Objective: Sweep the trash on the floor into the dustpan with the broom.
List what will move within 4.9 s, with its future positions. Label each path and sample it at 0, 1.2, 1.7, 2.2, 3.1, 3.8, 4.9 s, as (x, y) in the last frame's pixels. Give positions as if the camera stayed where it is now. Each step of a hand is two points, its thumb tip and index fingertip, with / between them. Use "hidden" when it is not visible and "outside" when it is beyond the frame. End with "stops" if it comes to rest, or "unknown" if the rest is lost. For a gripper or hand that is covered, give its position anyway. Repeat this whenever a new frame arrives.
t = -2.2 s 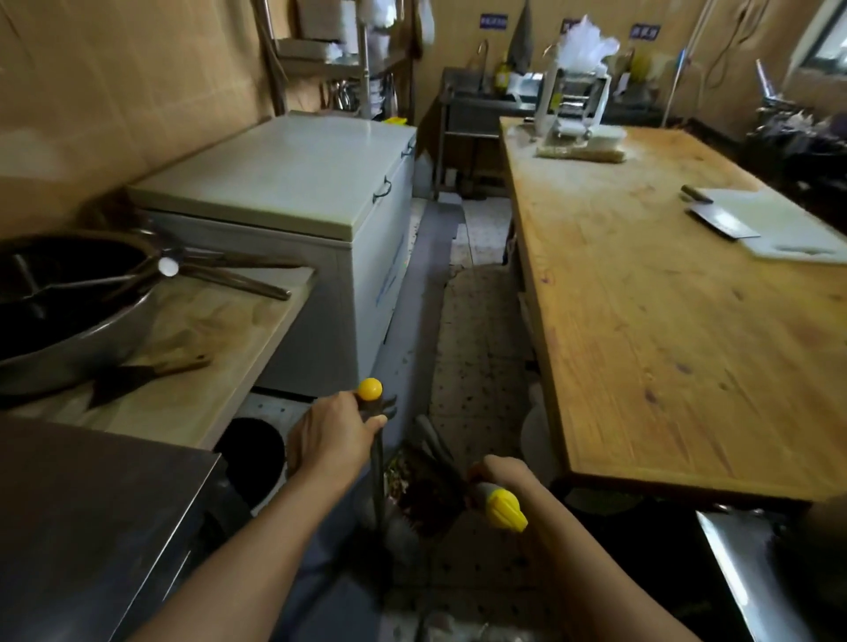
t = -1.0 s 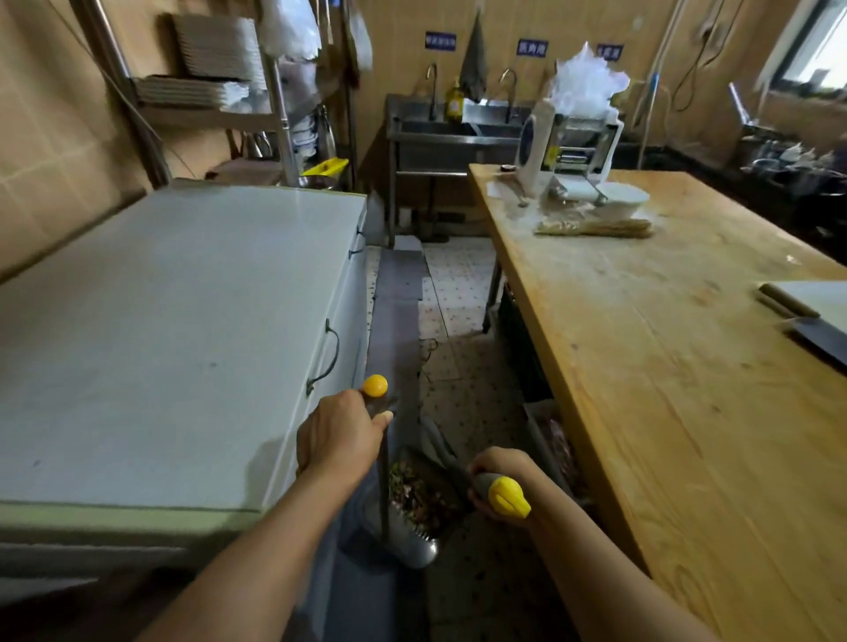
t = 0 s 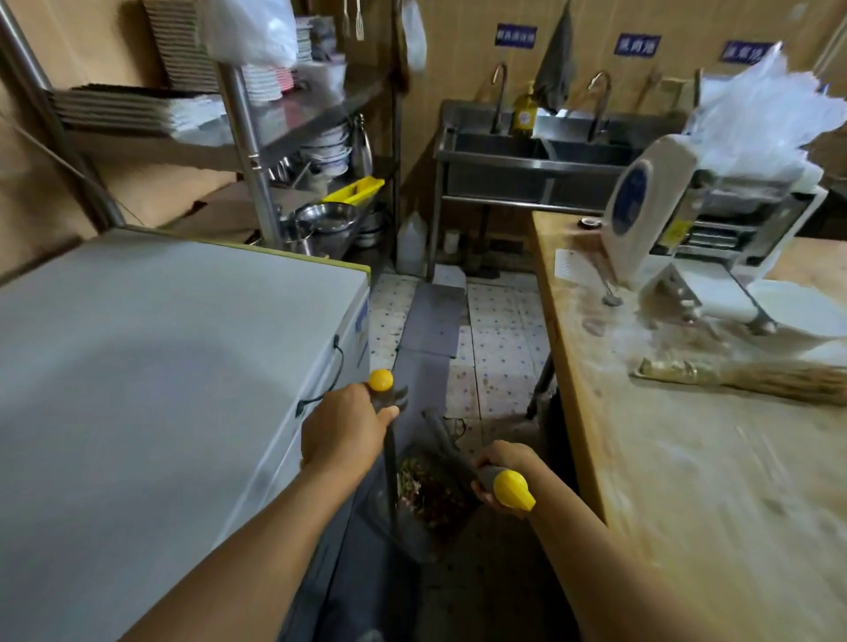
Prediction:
gray long-handled dustpan: (410, 503) (458, 236) (468, 205) (481, 176) (557, 162) (608, 163) (661, 172)
gray broom with yellow loop: (474, 471) (484, 246) (492, 214) (505, 190) (577, 178) (626, 177) (673, 181)
pile of food scraps: (426, 490) (466, 234) (475, 204) (486, 176) (561, 163) (613, 163) (663, 171)
left hand: (395, 400)/(370, 401) (448, 196)/(434, 201) (463, 173)/(451, 176) (484, 153)/(474, 155) (571, 143)/(564, 145) (625, 148)/(620, 150) (661, 156)/(651, 158)
right hand: (467, 462)/(467, 455) (485, 235)/(487, 242) (494, 210)/(494, 214) (505, 190)/(508, 186) (579, 178)/(579, 179) (630, 177)/(631, 174) (676, 181)/(678, 180)

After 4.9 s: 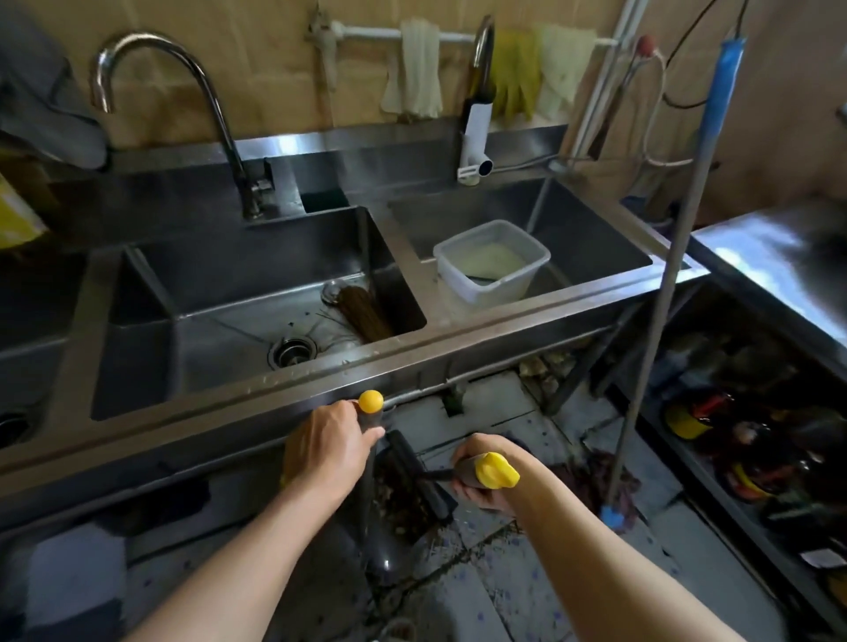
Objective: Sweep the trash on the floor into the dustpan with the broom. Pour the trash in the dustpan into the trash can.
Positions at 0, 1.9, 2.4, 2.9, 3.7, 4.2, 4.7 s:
gray long-handled dustpan: (390, 510) outside (831, 639) outside outside outside outside
gray broom with yellow loop: (445, 474) (650, 545) (743, 570) (845, 598) outside outside outside
pile of food scraps: (397, 496) outside (819, 621) outside outside outside outside
left hand: (380, 417)/(353, 418) (648, 641)/outside outside outside outside outside outside
right hand: (453, 469)/(459, 474) (634, 531)/(658, 535) unknown

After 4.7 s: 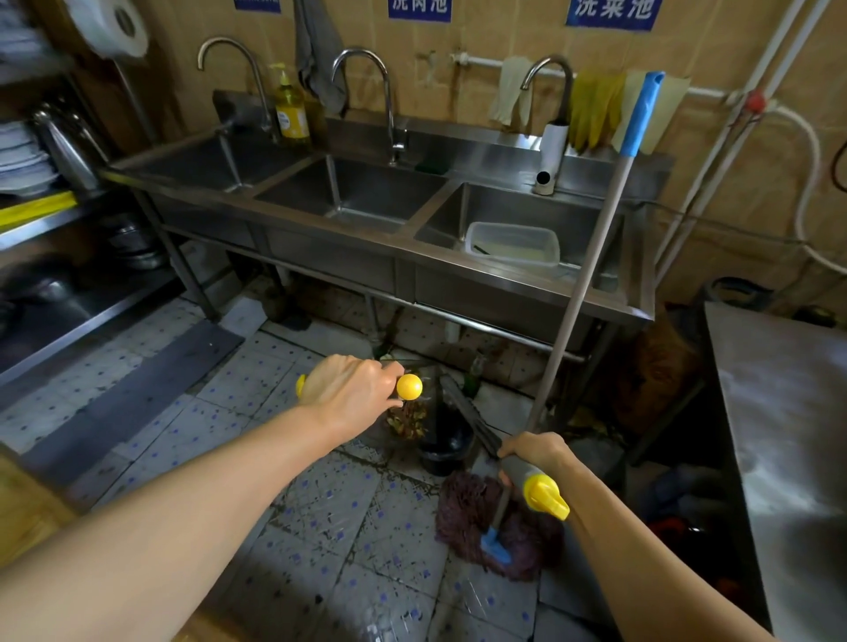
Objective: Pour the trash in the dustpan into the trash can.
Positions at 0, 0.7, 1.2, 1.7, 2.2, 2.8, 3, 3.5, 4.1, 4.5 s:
gray long-handled dustpan: (400, 413) (416, 434) (425, 437) (439, 440) (432, 443) (423, 437) (419, 443) (416, 438) (407, 429) (401, 433)
gray broom with yellow loop: (495, 447) (507, 450) (508, 452) (532, 458) (519, 479) (526, 473) (512, 468) (509, 490) (496, 477) (491, 491)
pile of food scraps: (408, 420) (436, 446) (442, 449) (448, 458) (452, 458) (435, 457) (428, 464) (429, 463) (415, 454) (410, 468)
left hand: (406, 390)/(393, 362) (423, 414)/(418, 385) (430, 399)/(428, 385) (425, 396)/(439, 396) (385, 412)/(410, 415) (365, 410)/(393, 409) (357, 419)/(386, 418) (365, 402)/(386, 405) (391, 381)/(403, 381) (396, 376)/(410, 380)
right hand: (497, 454)/(505, 454) (505, 462)/(523, 460) (506, 473)/(530, 462) (531, 480)/(554, 472) (517, 493)/(536, 488) (529, 492)/(544, 484) (513, 488)/(533, 483) (516, 520)/(528, 514) (490, 485)/(503, 490) (498, 521)/(509, 510)

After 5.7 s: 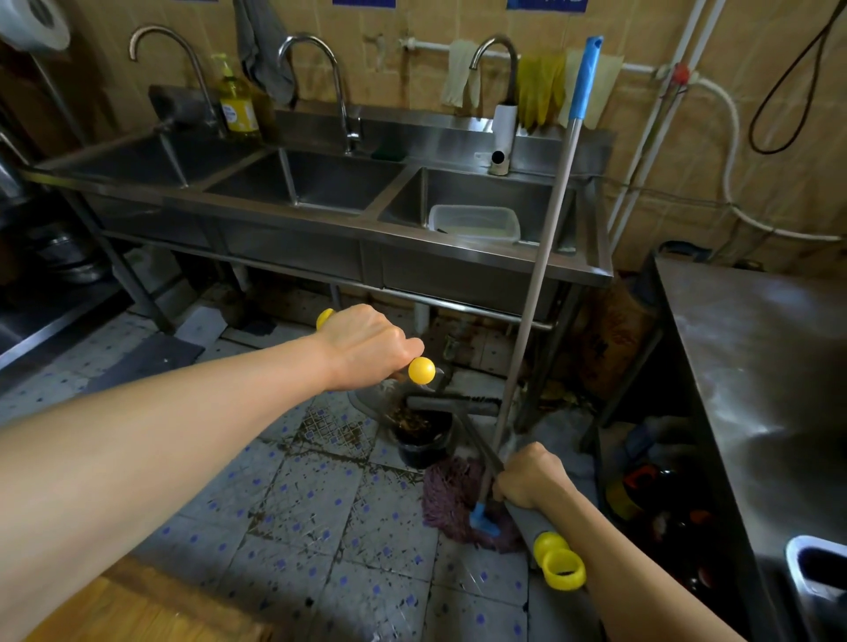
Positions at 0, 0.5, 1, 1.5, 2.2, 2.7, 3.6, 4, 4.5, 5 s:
gray long-handled dustpan: (394, 396) (395, 410) (386, 396) (399, 393) (398, 380) (383, 391) (374, 382) (318, 379) (241, 410) (267, 392)
gray broom with yellow loop: (487, 454) (485, 455) (484, 452) (477, 454) (501, 450) (485, 460) (490, 475) (460, 438) (423, 417) (417, 327)
left hand: (389, 336)/(400, 341) (379, 354)/(394, 356) (400, 332)/(410, 336) (412, 334)/(421, 338) (413, 316)/(421, 321) (398, 317)/(408, 321) (389, 300)/(394, 304) (343, 276)/(349, 281) (286, 306)/(276, 277) (281, 277)/(263, 254)
right hand: (492, 481)/(509, 476) (485, 474)/(504, 467) (489, 480)/(508, 472) (476, 473)/(493, 469) (509, 476)/(523, 471) (496, 489)/(512, 480) (500, 491)/(513, 476) (462, 448)/(485, 439) (432, 408)/(434, 418) (427, 288)/(427, 296)

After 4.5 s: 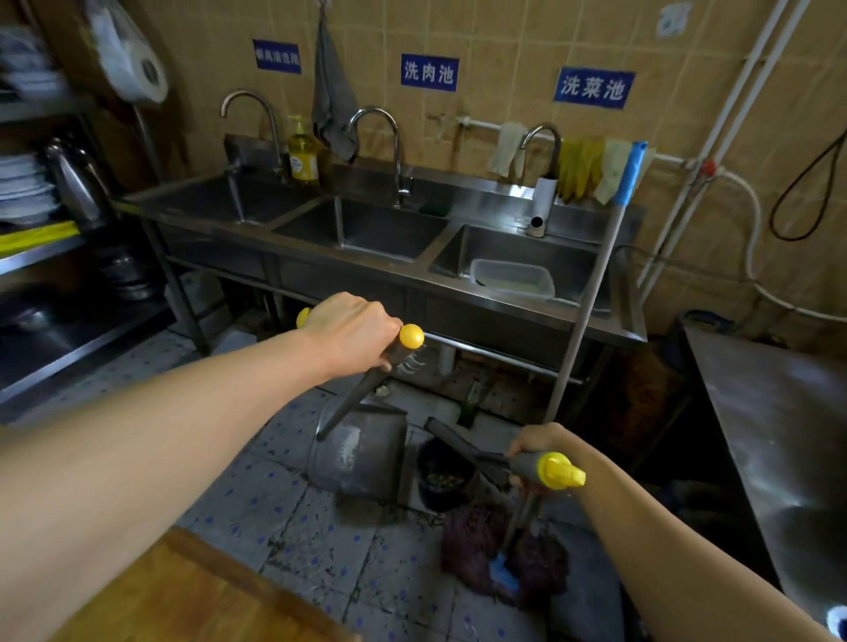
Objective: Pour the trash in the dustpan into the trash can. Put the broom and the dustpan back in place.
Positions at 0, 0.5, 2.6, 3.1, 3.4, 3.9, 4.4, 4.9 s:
gray long-handled dustpan: (357, 439) (365, 424) hidden (366, 343) (367, 341) (366, 337) (375, 348) (374, 343)
gray broom with yellow loop: (495, 459) (484, 377) (423, 285) stops
left hand: (400, 355)/(390, 329) (381, 326)/(365, 305) unknown
right hand: (503, 452)/(505, 460) (493, 343)/(496, 350) (423, 250)/(433, 259) (423, 246)/(435, 258) stops

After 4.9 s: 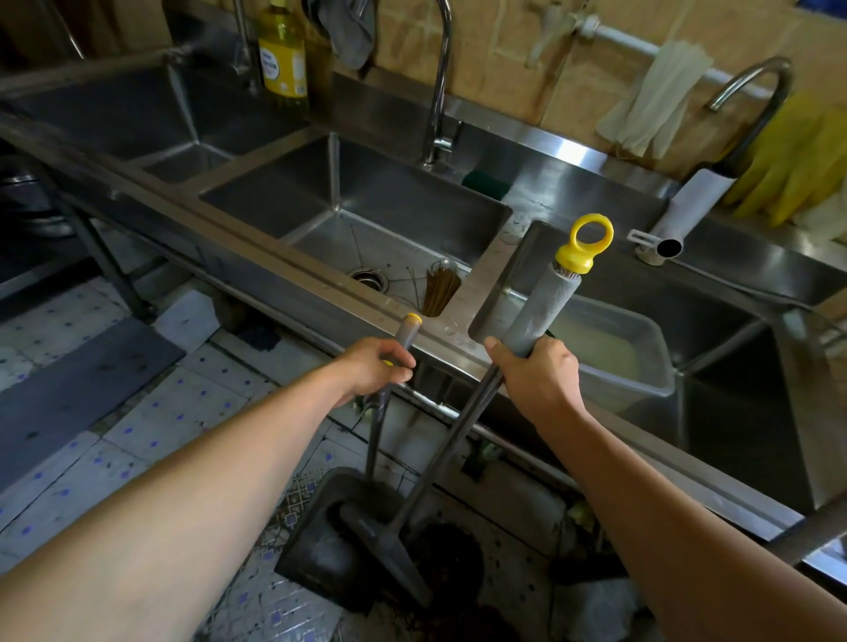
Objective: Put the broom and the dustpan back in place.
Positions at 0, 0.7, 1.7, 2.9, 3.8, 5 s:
gray long-handled dustpan: (344, 514) (348, 510) (361, 535) stops
gray broom with yellow loop: (463, 426) (450, 425) (376, 413) (380, 344) (373, 365) (358, 393)
left hand: (410, 373)/(416, 365) (399, 358)/(397, 340) (320, 412)/(316, 392) (377, 402)/(378, 371) (378, 416)/(349, 366) outside
right hand: (490, 332)/(509, 353) (474, 323)/(495, 345) (353, 334)/(389, 340) (346, 321)/(371, 313) (350, 343)/(371, 338) outside

